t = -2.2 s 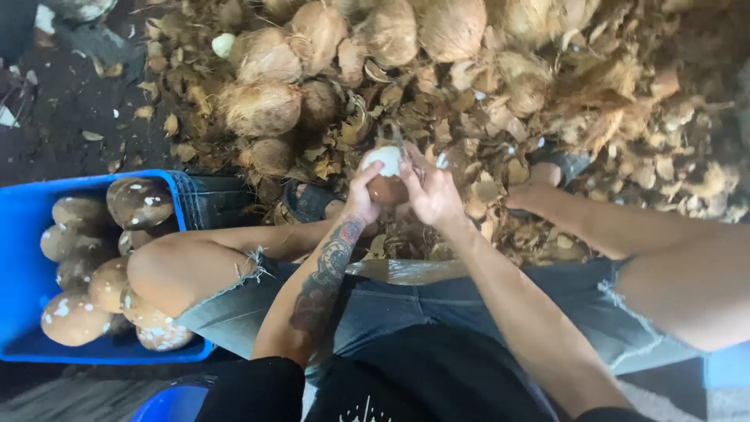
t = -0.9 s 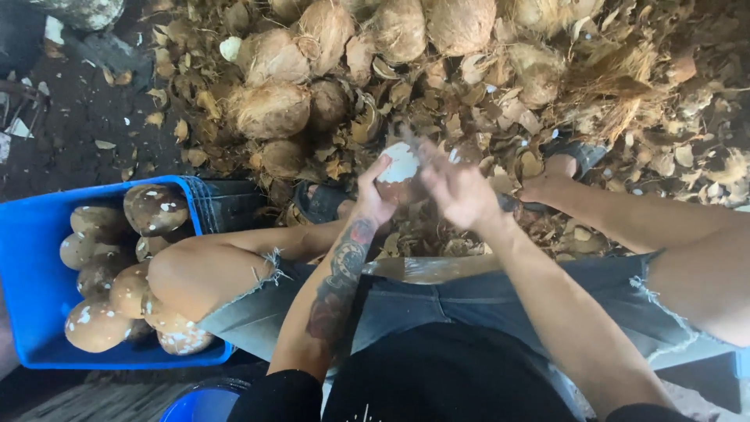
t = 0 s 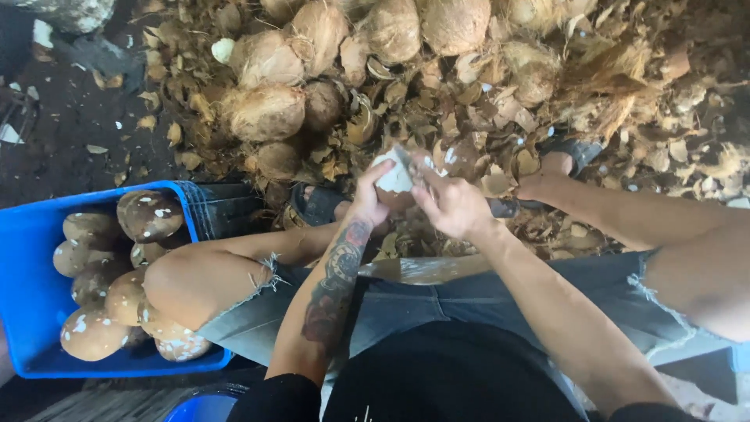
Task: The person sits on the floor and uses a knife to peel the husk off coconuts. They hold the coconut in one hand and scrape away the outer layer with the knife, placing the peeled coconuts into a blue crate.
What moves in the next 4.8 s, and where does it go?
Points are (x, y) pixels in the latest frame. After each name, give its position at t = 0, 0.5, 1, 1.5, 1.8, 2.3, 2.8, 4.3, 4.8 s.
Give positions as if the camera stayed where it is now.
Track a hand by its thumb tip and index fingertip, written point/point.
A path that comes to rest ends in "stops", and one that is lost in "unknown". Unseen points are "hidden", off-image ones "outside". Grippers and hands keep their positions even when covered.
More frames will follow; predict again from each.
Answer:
metal peeling knife: (414, 171) (425, 175) (462, 164) (420, 172) (457, 162) (424, 170) (428, 148) (416, 160) (449, 154)
left hand: (394, 162)/(397, 157) (390, 157)/(395, 149) (385, 144)/(396, 128) (401, 159)/(395, 144) (395, 177)/(400, 139) (399, 161)/(394, 141) (403, 172)/(399, 145) (376, 144)/(388, 144) (367, 142)/(389, 132)
right hand: (410, 199)/(416, 175) (421, 194)/(429, 192) (466, 151)/(458, 164) (457, 160)/(451, 162) (459, 166)/(453, 164) (440, 173)/(435, 171) (435, 163)/(429, 155) (434, 165)/(423, 161) (466, 149)/(446, 156)

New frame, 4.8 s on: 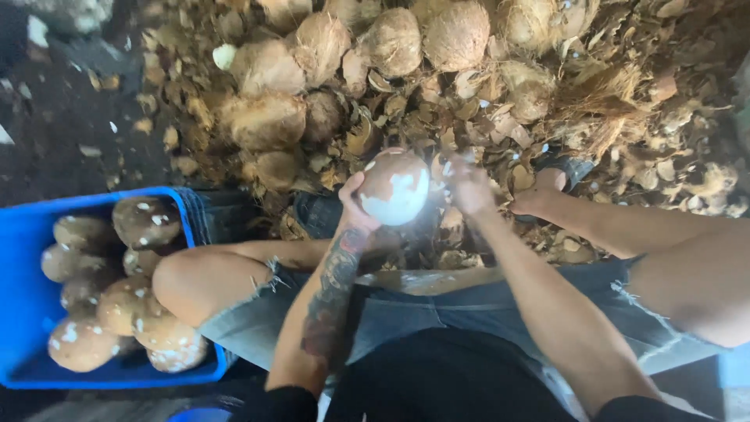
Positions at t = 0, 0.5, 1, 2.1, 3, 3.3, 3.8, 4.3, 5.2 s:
partly peeled brown and white coconut: (394, 186) (388, 180) (391, 176) (399, 182) (393, 174) (387, 178) (387, 177) (388, 170) (392, 182)
metal peeling knife: (450, 168) (413, 183) (440, 177) (455, 162) (445, 162) (414, 183) (414, 189) (417, 184) (413, 193)
left hand: (370, 154)/(392, 145) (373, 156)/(387, 157) (368, 153)/(384, 153) (364, 159)/(387, 152) (366, 155)/(382, 154) (376, 161)/(386, 164) (373, 157)/(386, 161) (376, 151)/(378, 148) (378, 165)/(390, 164)
right hand: (467, 164)/(447, 170) (409, 205)/(430, 215) (431, 195)/(447, 203) (456, 168)/(445, 175) (447, 175)/(442, 184) (430, 189)/(426, 194) (432, 195)/(426, 194) (420, 199)/(413, 185) (422, 202)/(416, 187)

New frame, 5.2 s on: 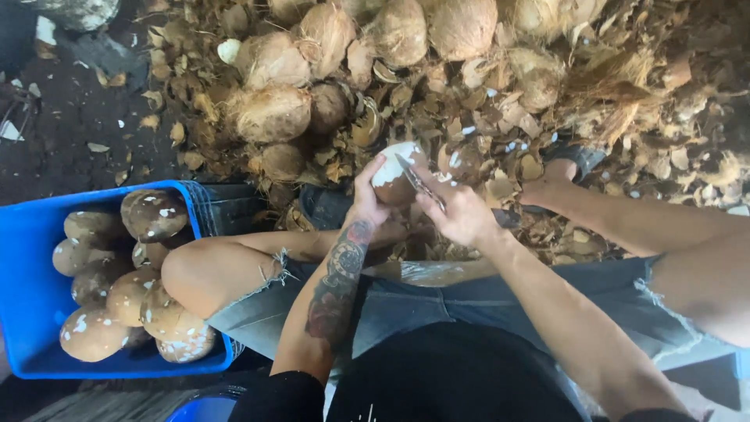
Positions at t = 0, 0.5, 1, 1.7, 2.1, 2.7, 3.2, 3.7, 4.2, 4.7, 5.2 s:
partly peeled brown and white coconut: (398, 173) (403, 178) (403, 179) (408, 184) (405, 185) (403, 190) (404, 197) (419, 193) (418, 187) (412, 185) (411, 186)
metal peeling knife: (420, 183) (419, 159) (445, 156) (428, 143) (437, 166) (421, 167) (422, 166) (448, 158) (439, 152) (428, 152) (433, 160)
left hand: (384, 157)/(396, 155) (390, 163)/(401, 164) (380, 162)/(402, 164) (404, 193)/(387, 160) (382, 169)/(399, 170) (390, 171)/(402, 172) (393, 176)/(406, 177) (420, 190)/(425, 161) (428, 188)/(427, 154) (427, 189)/(418, 156) (425, 187)/(416, 161)
right hand: (429, 192)/(423, 178) (419, 180)/(416, 166) (444, 165)/(438, 171) (422, 164)/(420, 153) (443, 171)/(437, 176) (421, 184)/(420, 165) (418, 188)/(431, 174) (442, 164)/(434, 184) (446, 169)/(440, 185) (427, 173)/(431, 162) (433, 181)/(434, 171)

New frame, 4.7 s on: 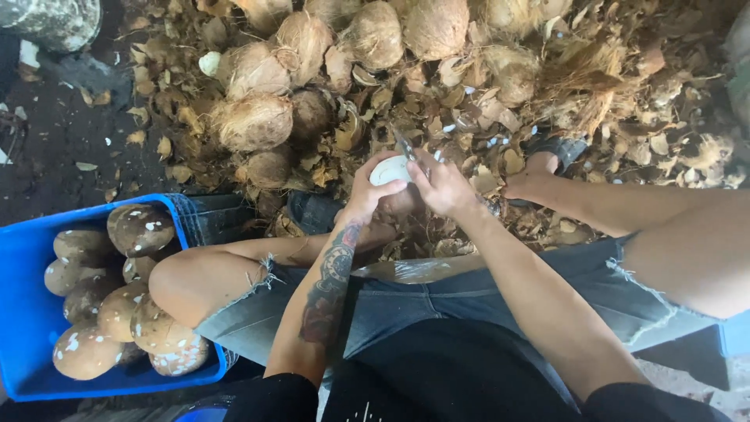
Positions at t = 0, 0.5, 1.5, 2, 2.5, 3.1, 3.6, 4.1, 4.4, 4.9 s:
partly peeled brown and white coconut: (395, 184) (394, 185) (398, 183) (386, 173) (397, 189) (383, 175) (392, 177) (403, 189) (394, 186) (399, 200)
metal peeling knife: (407, 150) (411, 157) (477, 173) (400, 167) (422, 146) (408, 150) (410, 164) (442, 161) (409, 178) (432, 160)
left hand: (410, 186)/(399, 155) (407, 185)/(398, 160) (374, 162)/(393, 157) (374, 158)/(385, 157) (385, 180)/(395, 152) (360, 156)/(378, 157) (371, 158)/(390, 161) (376, 170)/(394, 171) (377, 164)/(393, 170) (384, 190)/(406, 169)
right hand: (406, 171)/(411, 160) (412, 179)/(414, 168) (473, 132)/(464, 168) (400, 184)/(401, 147) (416, 156)/(426, 145) (395, 161)/(398, 159) (405, 174)/(405, 166) (438, 145)/(442, 163) (414, 171)/(423, 184) (438, 161)/(423, 156)

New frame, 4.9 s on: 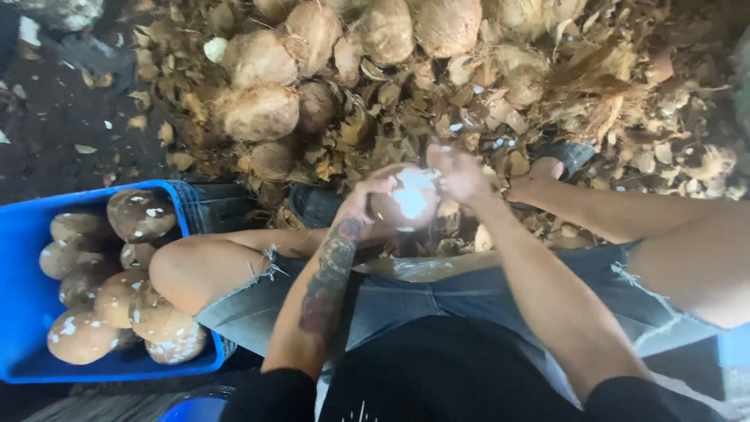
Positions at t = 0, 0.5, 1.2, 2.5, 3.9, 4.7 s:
partly peeled brown and white coconut: (404, 197) (394, 178) (396, 173) (390, 174) (382, 178) (362, 159)
metal peeling knife: (438, 158) (412, 162) (435, 148) (408, 162) (443, 174) (447, 146)
left hand: (390, 186)/(413, 166) (382, 153)/(397, 158) (363, 150)/(398, 152) (362, 154)/(383, 157) (356, 158)/(374, 157) (327, 146)/(362, 145)
right hand: (445, 159)/(430, 154) (415, 176)/(419, 156) (434, 146)/(431, 174) (402, 179)/(398, 157) (428, 131)/(435, 124) (439, 155)/(468, 138)

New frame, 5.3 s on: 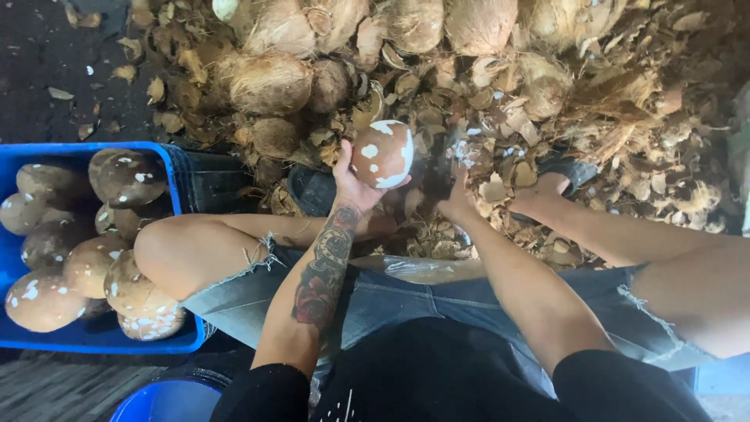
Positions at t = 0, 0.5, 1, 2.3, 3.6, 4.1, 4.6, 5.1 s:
partly peeled brown and white coconut: (382, 154) (394, 162) (389, 167) (392, 159) (384, 163) (384, 167) (380, 167) (388, 174)
metal peeling knife: (456, 158) (425, 140) (397, 131) (401, 121) (395, 128) (393, 121) (393, 126) (423, 124)
left hand: (346, 135)/(381, 138) (379, 139)/(392, 144) (377, 147)/(386, 150) (373, 137)/(390, 139) (364, 142)/(380, 144) (362, 148)/(382, 145) (355, 154)/(376, 149) (367, 151)/(384, 138)
right hand: (440, 210)/(462, 167) (425, 162)/(438, 132) (400, 168)/(408, 138) (416, 169)/(420, 127) (411, 171)/(412, 130) (398, 158)/(417, 145) (394, 163)/(414, 156) (422, 138)/(417, 152)

